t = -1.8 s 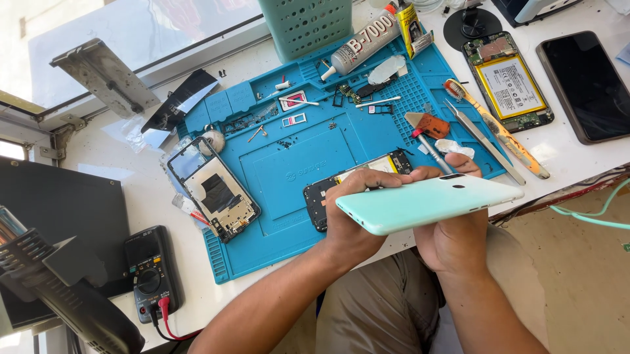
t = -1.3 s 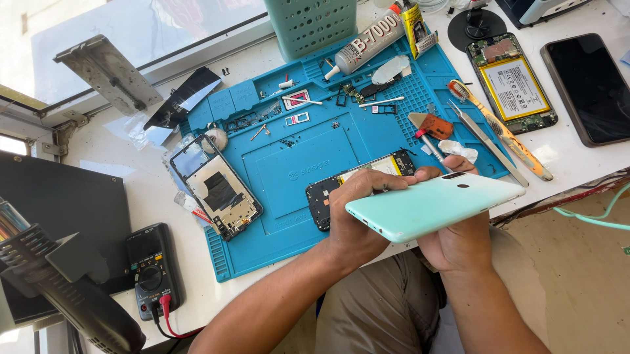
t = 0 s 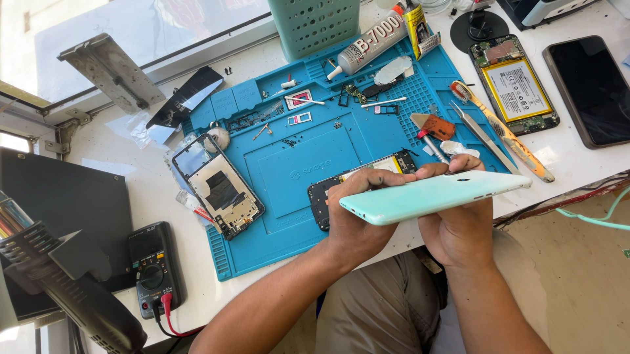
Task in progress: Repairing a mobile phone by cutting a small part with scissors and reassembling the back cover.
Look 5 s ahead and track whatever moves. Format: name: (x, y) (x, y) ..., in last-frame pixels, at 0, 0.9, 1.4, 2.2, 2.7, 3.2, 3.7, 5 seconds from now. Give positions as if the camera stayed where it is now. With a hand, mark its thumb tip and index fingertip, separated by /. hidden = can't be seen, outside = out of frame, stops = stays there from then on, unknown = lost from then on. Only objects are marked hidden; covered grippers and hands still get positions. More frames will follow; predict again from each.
mint green phone back cover: (433, 196) (430, 189) (407, 161) (432, 136) (384, 104) (387, 105) (389, 107) (441, 139)
left hand: (410, 195)/(401, 182) (402, 187)/(397, 181) (381, 175)/(391, 183) (433, 217)/(430, 174) (362, 159)/(365, 133) (366, 162)/(367, 132) (367, 160)/(379, 140) (397, 187)/(401, 178)
right hand: (439, 189)/(460, 171) (431, 184)/(457, 170) (436, 185)/(438, 168) (419, 190)/(424, 183) (492, 163)/(493, 155) (429, 161)/(424, 149) (422, 155)/(423, 152) (461, 168)/(453, 171)

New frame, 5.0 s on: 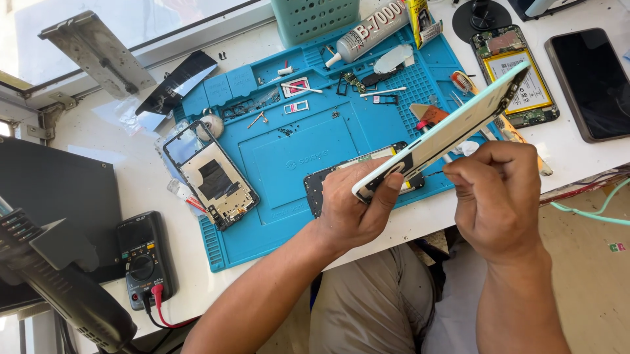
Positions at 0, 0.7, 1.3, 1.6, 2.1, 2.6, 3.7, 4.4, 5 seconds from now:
mint green phone back cover: (443, 131) (451, 143) (435, 135) (436, 134) (437, 134) (438, 134) (446, 151) (440, 151) (440, 151)
small black button strip: hidden hidden (467, 210) (471, 227) (478, 257) (469, 243) hidden (414, 188) (417, 188)
left hand: (397, 180)/(400, 171) (404, 185)/(407, 173) (397, 177)/(399, 177) (399, 178)/(400, 172) (399, 179)/(402, 169) (399, 179)/(398, 180) (405, 181)/(391, 196) (402, 178)/(385, 199) (405, 176)/(396, 194)
right hand: (461, 162)/(453, 165) (453, 167)/(447, 170) (498, 201)/(490, 195) (523, 233)/(516, 220) (542, 231)/(509, 247) (520, 224)/(492, 237) (452, 177)/(439, 174) (449, 179)/(430, 179) (438, 180)/(434, 180)

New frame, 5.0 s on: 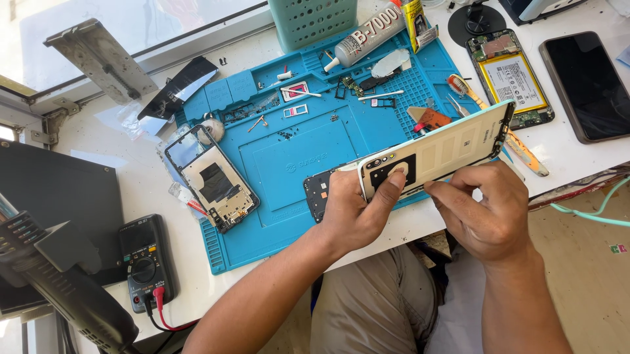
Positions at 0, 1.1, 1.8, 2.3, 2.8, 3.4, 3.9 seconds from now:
mint green phone back cover: (436, 152) (424, 155) (464, 204) (459, 214) (451, 196) stops
left hand: (402, 176)/(393, 194) (395, 171)/(401, 183) (415, 205)/(424, 185) (420, 209)/(419, 186) (405, 200)/(409, 193) (414, 200)/(408, 197) (415, 196)/(409, 199)
right hand: (436, 180)/(431, 181) (428, 184)/(421, 186) (445, 198)/(459, 192) (455, 201)/(455, 196) (420, 200)/(446, 196) (414, 203)/(447, 192) (418, 206)/(444, 192)

